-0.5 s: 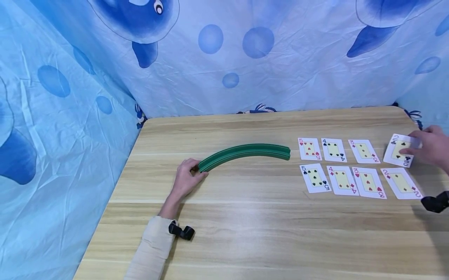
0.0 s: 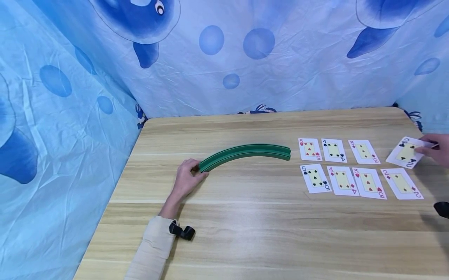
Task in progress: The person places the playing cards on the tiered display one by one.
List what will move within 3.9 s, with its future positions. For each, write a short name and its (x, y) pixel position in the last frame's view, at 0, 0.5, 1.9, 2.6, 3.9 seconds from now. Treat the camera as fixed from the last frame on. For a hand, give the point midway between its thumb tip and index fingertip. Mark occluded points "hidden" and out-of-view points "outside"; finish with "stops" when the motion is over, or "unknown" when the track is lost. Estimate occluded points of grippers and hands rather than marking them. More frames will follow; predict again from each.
black two playing card: hidden hidden (290, 124) (256, 130) (213, 147)

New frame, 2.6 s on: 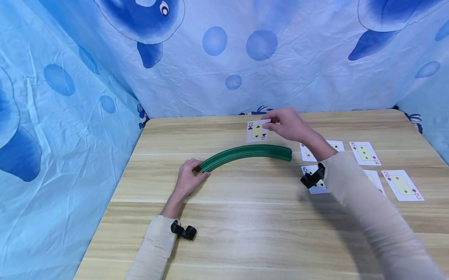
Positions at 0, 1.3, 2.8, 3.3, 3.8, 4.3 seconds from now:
black two playing card: (258, 131) (215, 147) (211, 151) stops
right hand: (259, 124) (213, 137) (211, 140) (242, 132) (277, 132) (320, 136)

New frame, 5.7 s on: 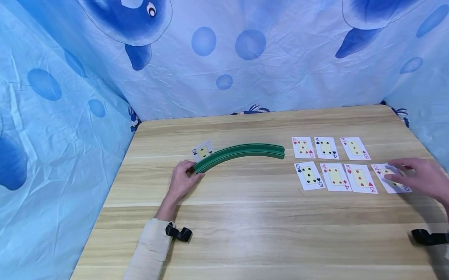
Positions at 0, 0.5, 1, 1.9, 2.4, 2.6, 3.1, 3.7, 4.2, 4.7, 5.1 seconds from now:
two of diamonds playing card: (391, 178) (392, 178) (392, 178) (403, 178) (394, 174) (391, 172) (382, 168) (335, 155) (305, 151) (273, 148) (247, 147)
right hand: (389, 170) (386, 180) (389, 181) (400, 174) unknown

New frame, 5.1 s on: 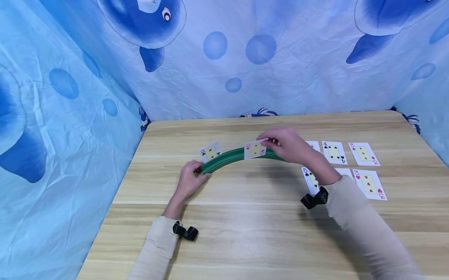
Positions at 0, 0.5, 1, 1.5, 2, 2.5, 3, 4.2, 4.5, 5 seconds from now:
two of diamonds playing card: (255, 149) (230, 151) (214, 158) stops
right hand: (256, 143) (229, 144) (212, 151) (209, 156) (213, 152) (228, 144) (264, 138) (350, 143) (359, 147) (362, 154)

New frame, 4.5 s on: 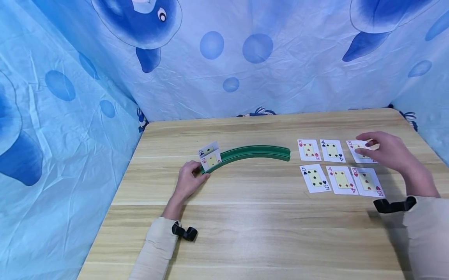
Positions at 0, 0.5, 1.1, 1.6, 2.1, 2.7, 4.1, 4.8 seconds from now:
red three playing card: (361, 152) (361, 151) (360, 151) (360, 150) (360, 151) (363, 148) (373, 153) (355, 145)
right hand: (356, 145) (360, 152) (359, 153) (358, 153) (357, 154) (362, 146) (385, 150) (366, 140)

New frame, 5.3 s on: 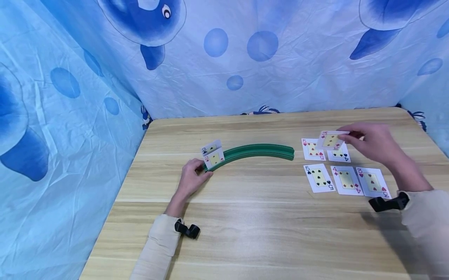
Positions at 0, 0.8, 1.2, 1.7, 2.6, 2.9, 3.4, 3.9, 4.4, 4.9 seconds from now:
red three playing card: (332, 140) (291, 137) (270, 134) (249, 134) (233, 141) stops
right hand: (338, 135) (295, 129) (272, 127) (249, 127) (230, 134) (231, 135) (248, 127) (277, 128) (313, 136) (345, 152)

